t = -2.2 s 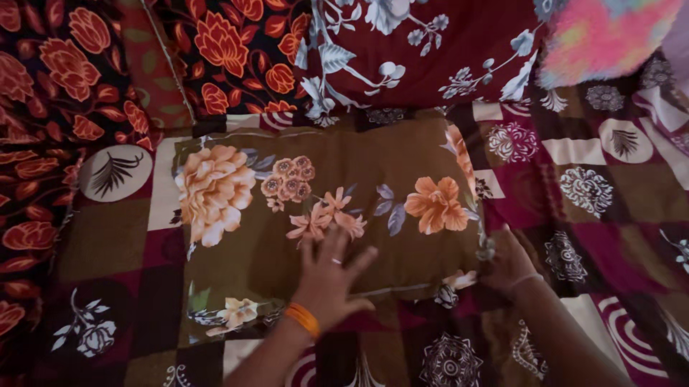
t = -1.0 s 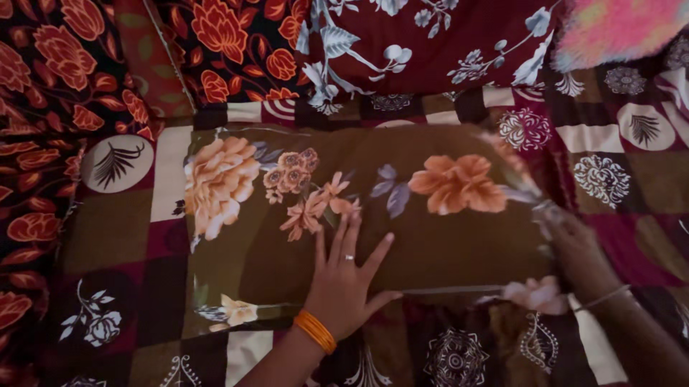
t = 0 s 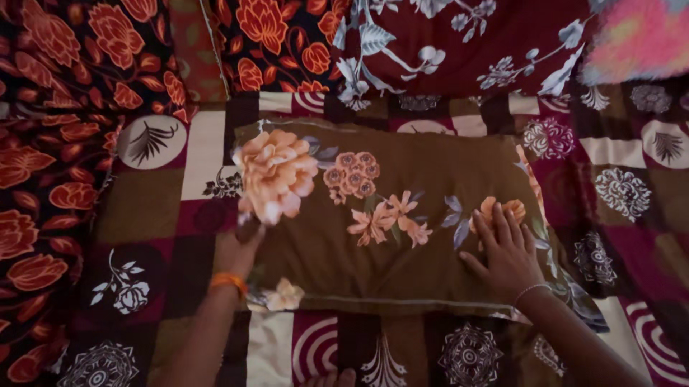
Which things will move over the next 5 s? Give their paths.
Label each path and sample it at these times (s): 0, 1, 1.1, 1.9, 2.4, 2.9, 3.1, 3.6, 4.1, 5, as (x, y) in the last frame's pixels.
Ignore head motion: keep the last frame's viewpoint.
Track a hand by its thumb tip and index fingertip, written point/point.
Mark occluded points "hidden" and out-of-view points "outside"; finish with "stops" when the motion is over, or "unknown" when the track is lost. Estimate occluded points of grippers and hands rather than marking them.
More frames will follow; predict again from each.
brown floral pillow: (395, 215) (389, 214) (389, 215) (377, 217) stops
left hand: (263, 227)/(250, 224) (201, 253)/(185, 237) (242, 234)/(231, 212) (360, 240)/(357, 205) (378, 214)/(380, 188) (468, 197)/(470, 155) (452, 208)/(443, 170) (447, 193)/(431, 158) (316, 189)/(291, 163) (362, 174)/(359, 149)
right hand: (463, 253)/(477, 209) (453, 254)/(475, 210) (452, 255)/(475, 211) (472, 253)/(481, 209) (487, 281)/(485, 240) (479, 220)/(497, 184) (478, 227)/(492, 192) (473, 187)/(480, 159) (485, 213)/(507, 183) (377, 185)/(378, 156)

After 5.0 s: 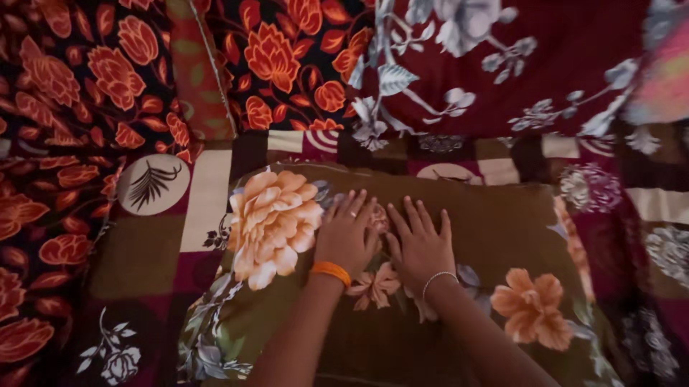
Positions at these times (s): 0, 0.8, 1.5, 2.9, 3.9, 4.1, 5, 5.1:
left hand: (376, 225)/(373, 196) (236, 188)/(216, 201) (296, 209)/(300, 196) (207, 288)/(199, 297) (194, 332)/(198, 333) (196, 343)/(190, 350) (194, 362)/(194, 361) (186, 353)/(181, 360)
right hand: (392, 236)/(394, 203) (380, 215)/(385, 191) (380, 214)/(384, 191) (393, 250)/(396, 216) stops

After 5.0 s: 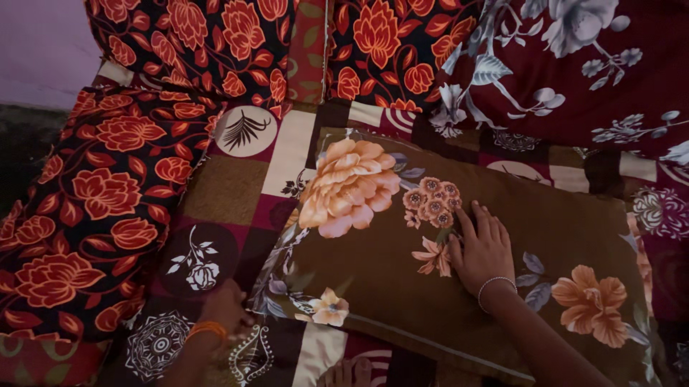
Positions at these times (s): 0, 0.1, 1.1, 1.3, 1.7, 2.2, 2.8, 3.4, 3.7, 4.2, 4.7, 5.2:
brown floral pillow: (456, 249) (456, 251) (460, 257) (460, 257) (460, 257) (454, 262) (445, 276) (494, 265) (526, 152) (498, 225) (493, 222) (499, 219)
left hand: (247, 299)/(246, 298) (244, 288)/(236, 294) (330, 211)/(321, 194) (337, 199)/(323, 179) (338, 184)/(322, 163) (385, 158)/(375, 145) (416, 181)/(393, 156) (429, 184)/(440, 155) (456, 127)/(477, 119) (332, 265)/(325, 261) (307, 221)/(290, 218) (302, 219)/(281, 209)
right hand: (453, 236)/(462, 206) (454, 237)/(462, 207) (450, 241)/(460, 211) (450, 245)/(460, 213) (450, 248)/(456, 211) (532, 205)/(535, 199) (572, 233)/(571, 218) (645, 292)/(655, 271) (642, 340)/(643, 321) (624, 357)/(622, 349) (591, 291)/(603, 278) (510, 250)/(521, 227)

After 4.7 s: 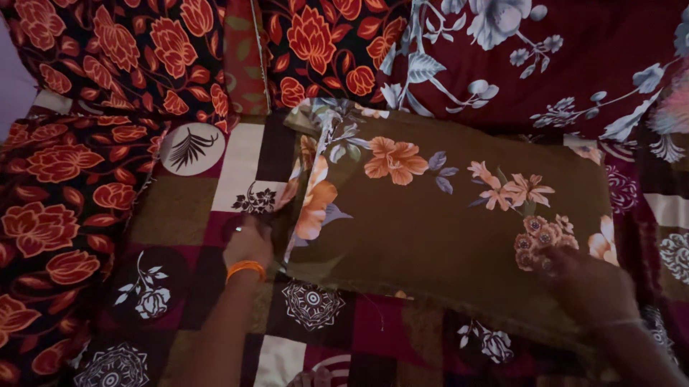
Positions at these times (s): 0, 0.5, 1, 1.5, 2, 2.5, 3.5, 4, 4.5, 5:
brown floral pillow: (441, 213) (442, 209) (441, 204) (432, 202) (433, 197) (431, 191) (434, 199) (443, 205) stops
left hand: (269, 229)/(253, 229) (263, 228)/(241, 220) (295, 216)/(287, 195) (255, 194)/(245, 196) (290, 171)/(288, 146) (309, 127)/(308, 106) (308, 230)/(289, 226) (299, 268)/(286, 263) (310, 247)/(298, 257) (272, 215)/(265, 212)
right hand: (537, 270)/(548, 256) (459, 238)/(469, 215) (381, 217)/(397, 208) (383, 216)/(395, 210) (386, 217)/(397, 211) (388, 220)/(396, 213) (386, 217)/(395, 210) (360, 249)/(363, 224) (361, 261)/(358, 227) (365, 225)/(371, 199)

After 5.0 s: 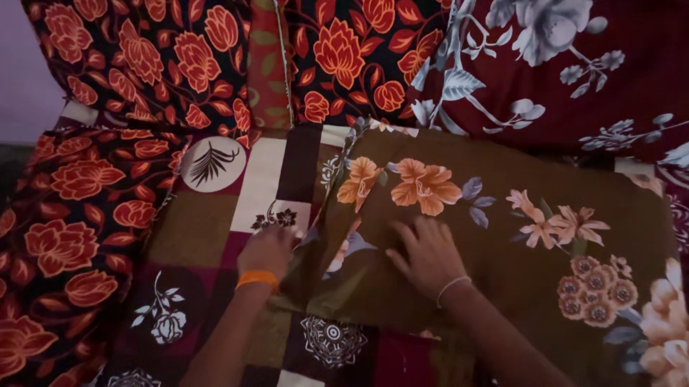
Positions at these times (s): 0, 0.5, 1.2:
left hand: (293, 238)/(286, 234) (327, 162)/(315, 157) (330, 122)/(328, 119)
right hand: (391, 255)/(398, 226) (400, 241)/(402, 208) (403, 245)/(401, 213)

